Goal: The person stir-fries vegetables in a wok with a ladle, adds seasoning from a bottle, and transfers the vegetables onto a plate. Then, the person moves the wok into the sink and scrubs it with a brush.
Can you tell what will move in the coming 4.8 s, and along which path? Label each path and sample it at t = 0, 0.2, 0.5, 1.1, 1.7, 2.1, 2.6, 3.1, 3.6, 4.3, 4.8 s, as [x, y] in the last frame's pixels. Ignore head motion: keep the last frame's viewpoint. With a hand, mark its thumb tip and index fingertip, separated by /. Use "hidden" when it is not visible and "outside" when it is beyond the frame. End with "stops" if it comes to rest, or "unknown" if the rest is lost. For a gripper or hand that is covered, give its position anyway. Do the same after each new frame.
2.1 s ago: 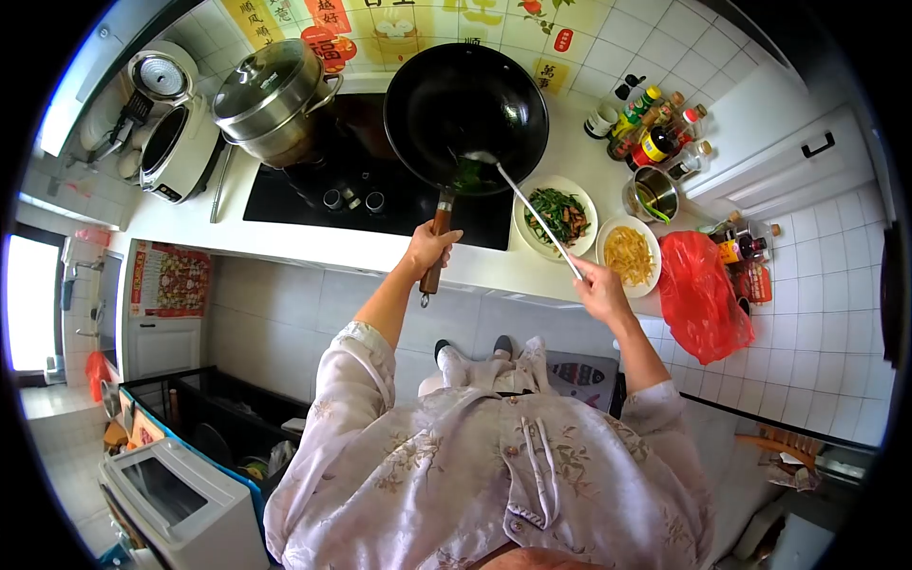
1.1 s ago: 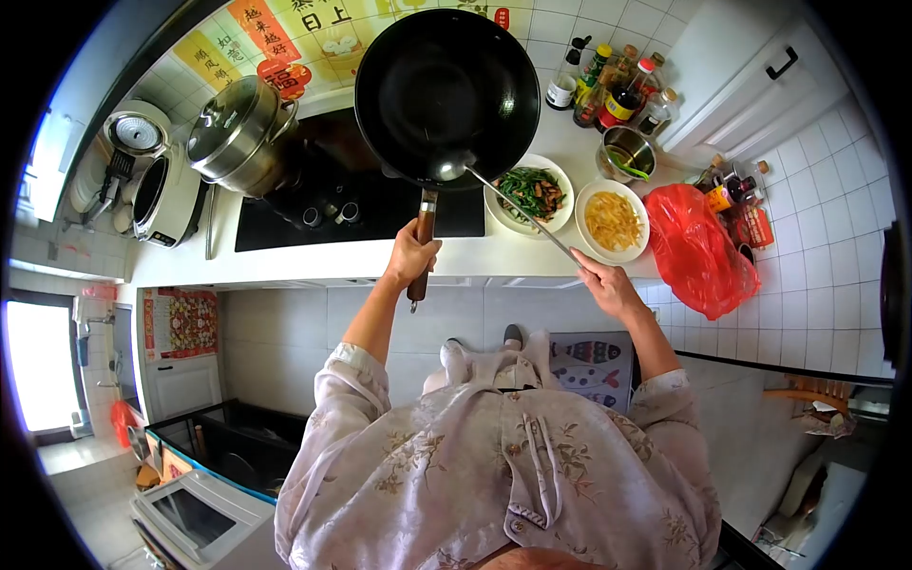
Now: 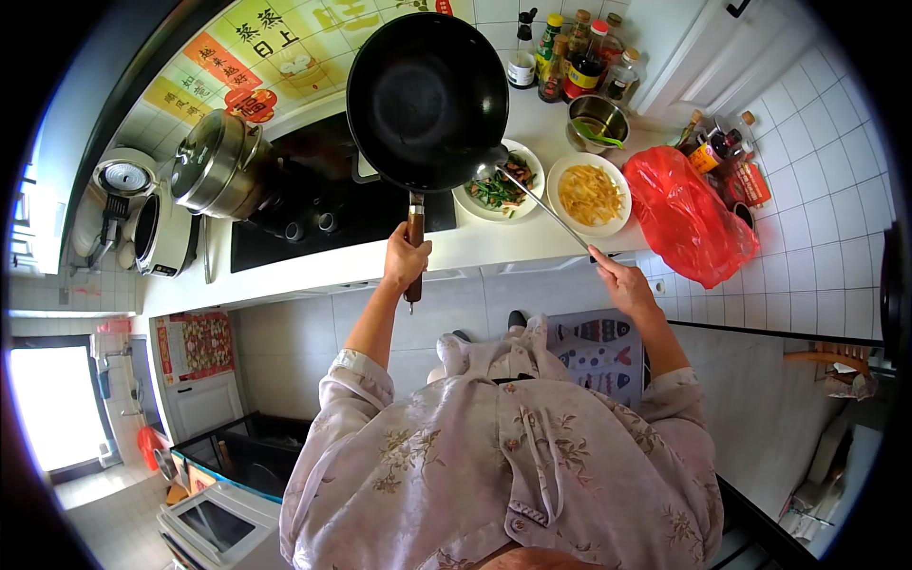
black wok with wooden handle: [428, 101] [430, 100] [430, 99] [437, 97] [446, 97] [444, 97] [435, 92] [399, 97] [370, 118] [359, 135] [321, 192]
long steel ladle: [534, 198] [550, 202] [537, 190] [538, 206] [508, 166] [512, 186] [562, 214] [562, 230] [569, 213] [557, 158] [412, 205]
left hand: [431, 245]/[420, 238] [430, 241]/[421, 236] [429, 242]/[419, 235] [427, 243]/[416, 236] [428, 245]/[418, 237] [429, 245]/[419, 237] [424, 239]/[415, 233] [416, 242]/[408, 234] [417, 244]/[408, 236] [413, 251]/[404, 248] [395, 303]/[387, 301]
right hand: [601, 272]/[593, 249] [614, 281]/[607, 258] [592, 273]/[587, 248] [592, 275]/[586, 254] [556, 247]/[553, 222] [560, 254]/[556, 231] [606, 296]/[604, 273] [594, 312]/[592, 290] [607, 301]/[603, 283] [623, 246]/[596, 237] [502, 247]/[470, 245]

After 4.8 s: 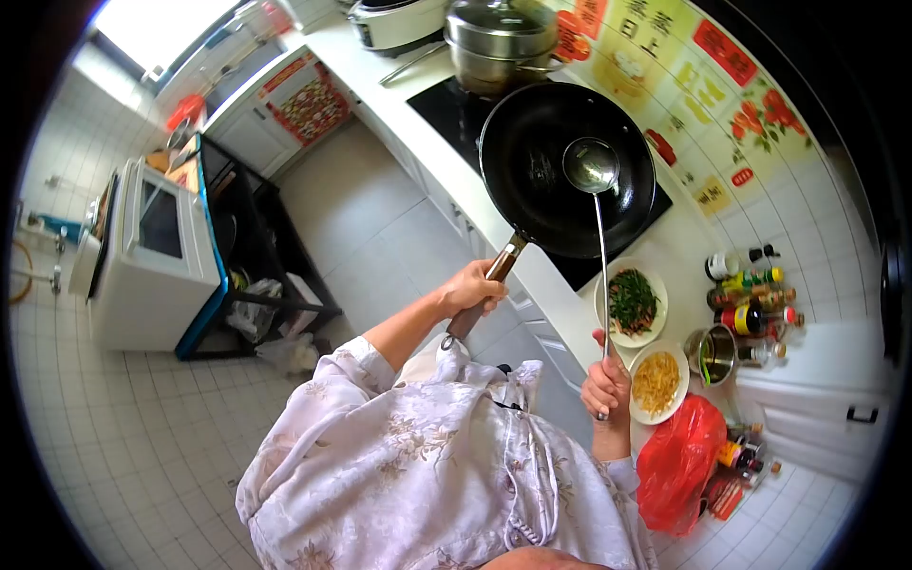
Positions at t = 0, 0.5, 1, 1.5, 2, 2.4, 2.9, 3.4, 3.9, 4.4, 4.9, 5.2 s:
black wok with wooden handle: [567, 170] [410, 121] [302, 84] [249, 75] [231, 65] [233, 56] [232, 59] [235, 58] [241, 59] stops
long steel ladle: [604, 264] [416, 158] [306, 93] [264, 65] [234, 57] [237, 46] stops
left hand: [507, 291]/[502, 281] [391, 236]/[389, 228] [304, 150]/[302, 150] [262, 111]/[259, 113] [239, 89]/[237, 91] [241, 73]/[239, 76] [236, 75]/[235, 77] [235, 78]/[235, 79] [235, 77]/[235, 79] [237, 78]/[237, 80] stops
right hand: [610, 358]/[595, 330] [462, 223]/[450, 209] [343, 120]/[340, 124] [315, 67]/[307, 63] [268, 56]/[264, 56] [268, 44]/[264, 44] [260, 47]/[257, 47] [253, 64]/[258, 60] [266, 35]/[269, 39] [268, 41]/[270, 41] [268, 37]/[270, 40] [263, 61]/[269, 60]

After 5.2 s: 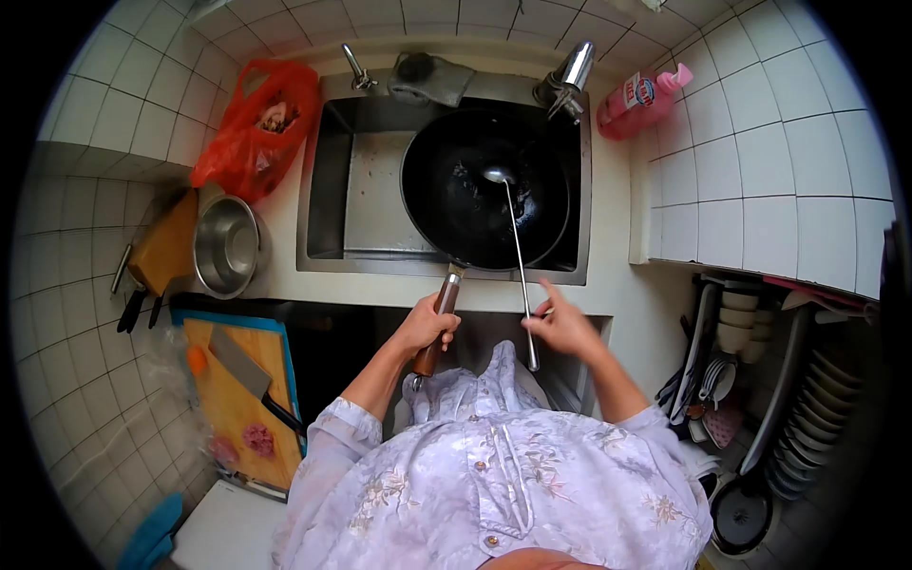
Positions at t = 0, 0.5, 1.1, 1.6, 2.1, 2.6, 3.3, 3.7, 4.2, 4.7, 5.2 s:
black wok with wooden handle: [486, 190] [481, 191] [467, 189] [461, 188] [446, 189] [431, 187] [419, 191] [417, 190] [417, 188] [409, 184] [407, 185]
long steel ladle: [519, 256] [526, 237] [510, 252] [512, 242] [514, 227] [432, 249] [562, 220] [547, 219] [554, 228] stops
gray dishcloth: [437, 83] [437, 83] [437, 83] [437, 83] [437, 83] [437, 83] [437, 83] [437, 83] [437, 83] [437, 83] [419, 78]
steel wool scrubber: [415, 68] [415, 68] [415, 68] [415, 68] [415, 68] [415, 68] [415, 68] [415, 68] [415, 68] [405, 66] [378, 60]
left hand: [460, 322]/[453, 310] [459, 318]/[453, 306] [449, 316]/[443, 304] [446, 317]/[440, 307] [440, 318]/[432, 310] [451, 319]/[447, 308] [431, 311]/[425, 307] stops
right hand: [534, 309]/[542, 287] [537, 314]/[546, 285] [530, 295]/[522, 279] [563, 121]/[561, 113] [551, 267]/[555, 259] [464, 310]/[462, 306] [579, 321]/[588, 296] [563, 269]/[565, 252] [475, 141]/[473, 123] [418, 67]/[407, 50] [416, 88]/[420, 64]

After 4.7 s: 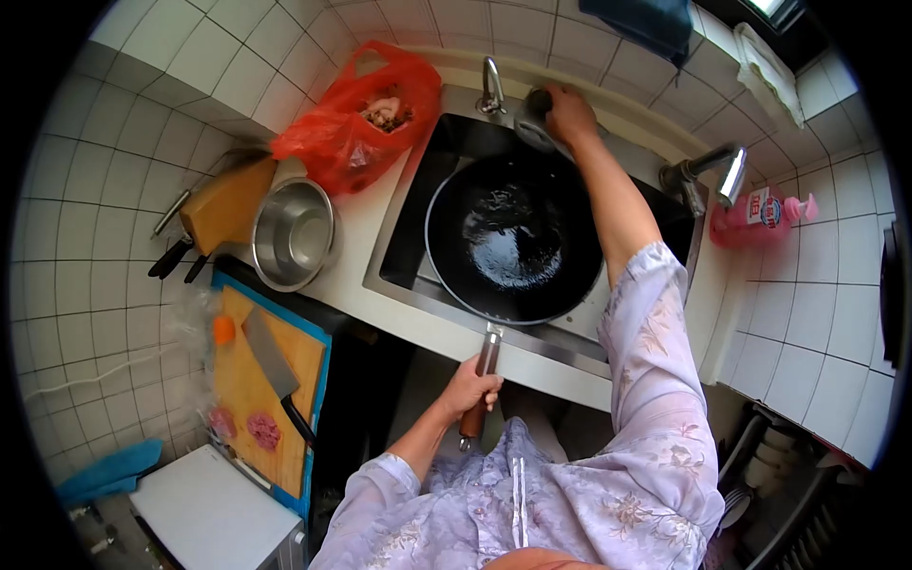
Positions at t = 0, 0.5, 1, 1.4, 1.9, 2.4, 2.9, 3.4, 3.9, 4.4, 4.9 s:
black wok with wooden handle: [514, 238] [512, 238] [512, 241] [502, 245] [495, 261] [495, 265] [511, 261] [532, 262] [534, 252] stops
bamboo wok brush: hidden hidden hidden hidden hidden hidden [494, 449] [593, 455] [596, 320] [568, 306] [577, 253]
gray dishcloth: [537, 133] [549, 121] [606, 130] [610, 135] [620, 136] stops
steel wool scrubber: [539, 103] [510, 86] stops
right hand: [552, 108]/[545, 86] [544, 130]/[553, 106] [616, 149]/[609, 142] [621, 170]/[618, 158] [440, 402]/[438, 394] [386, 329]/[390, 314] [502, 479]/[502, 461] [578, 498]/[596, 453] [611, 325]/[584, 303] [583, 311]/[556, 288] [594, 277]/[571, 256]

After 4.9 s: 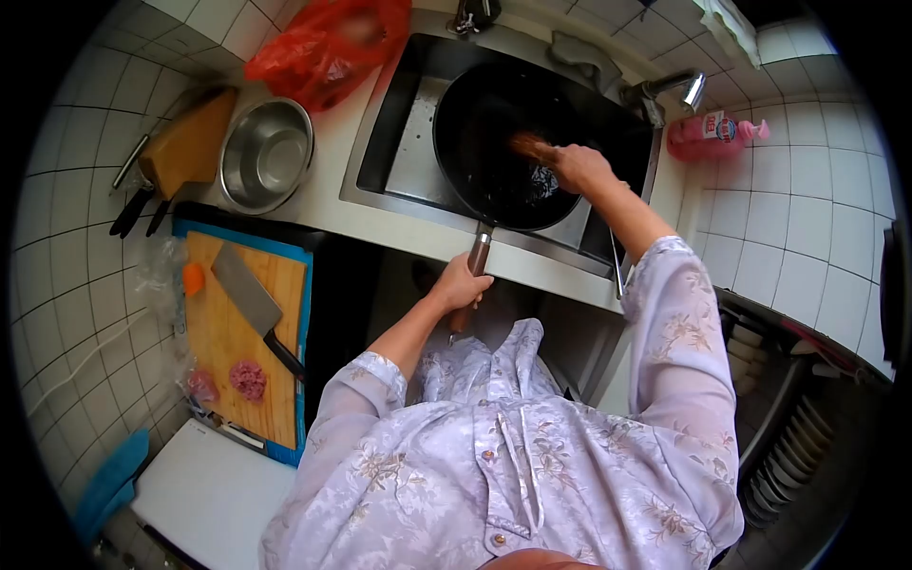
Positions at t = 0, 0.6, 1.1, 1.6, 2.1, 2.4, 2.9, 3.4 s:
bamboo wok brush: [550, 154] [584, 216] [601, 148] [537, 79] [552, 216] [580, 102] [551, 150] [559, 159]
right hand: [567, 175]/[544, 157] [572, 217]/[563, 214] [599, 150]/[598, 141] [533, 94]/[524, 87] [556, 218]/[548, 211] [567, 111]/[560, 99] [555, 162]/[548, 144] [567, 174]/[556, 157]

